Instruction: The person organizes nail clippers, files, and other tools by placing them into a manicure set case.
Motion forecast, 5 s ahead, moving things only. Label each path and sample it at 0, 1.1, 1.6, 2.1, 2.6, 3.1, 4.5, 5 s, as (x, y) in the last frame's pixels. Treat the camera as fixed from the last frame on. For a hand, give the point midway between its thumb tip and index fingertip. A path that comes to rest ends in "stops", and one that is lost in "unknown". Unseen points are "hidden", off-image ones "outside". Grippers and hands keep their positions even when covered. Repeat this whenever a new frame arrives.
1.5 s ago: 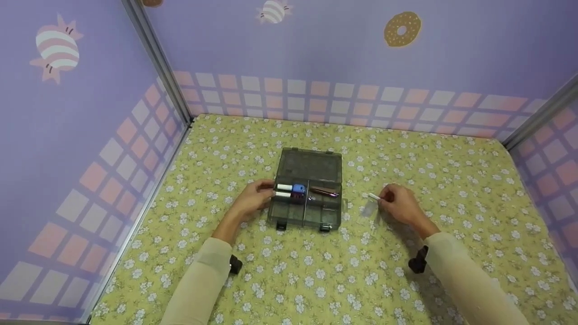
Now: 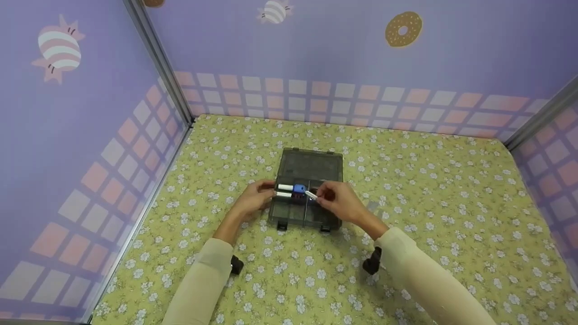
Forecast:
small white-handled manicure tool: (313, 197) (285, 202) (286, 209) stops
right hand: (313, 195) (285, 199) (287, 195) (314, 190) (342, 187) (357, 195) (363, 207) (366, 209)

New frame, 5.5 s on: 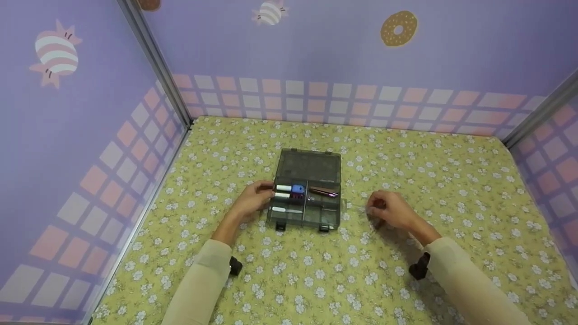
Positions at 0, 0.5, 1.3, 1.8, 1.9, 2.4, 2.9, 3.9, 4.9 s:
flat gray nail file: (363, 209) (339, 197) (318, 203) (318, 208) (324, 216) stops
right hand: (364, 205) (343, 194) (321, 201) (321, 200) (323, 199) (347, 196) (366, 207) (368, 213) (368, 208)

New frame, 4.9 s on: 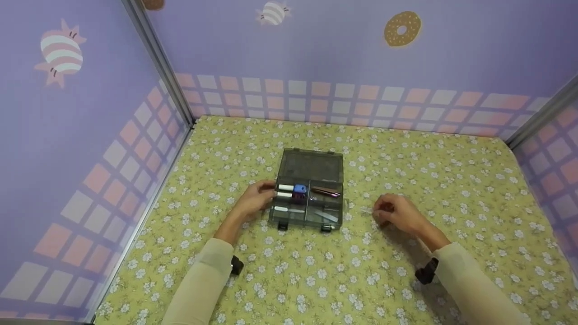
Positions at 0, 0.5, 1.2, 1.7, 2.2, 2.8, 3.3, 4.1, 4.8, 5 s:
slim silver manicure tool: (367, 213) (352, 201) (319, 201) (317, 207) (320, 213) (322, 219) stops
thin metal pick: hidden hidden hidden hidden hidden hidden hidden (382, 230) (370, 220) (360, 211)
right hand: (370, 208) (354, 198) (324, 200) (318, 205) (319, 204) (345, 201) (374, 210) (379, 224) (372, 214) (366, 208)

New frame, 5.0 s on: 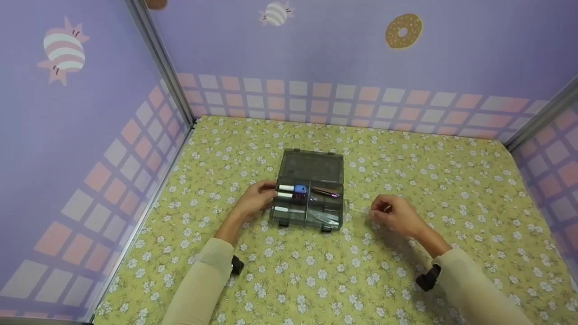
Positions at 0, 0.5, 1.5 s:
thin metal pick: (360, 212) (341, 202) (319, 202)
right hand: (367, 209) (347, 200) (322, 199)

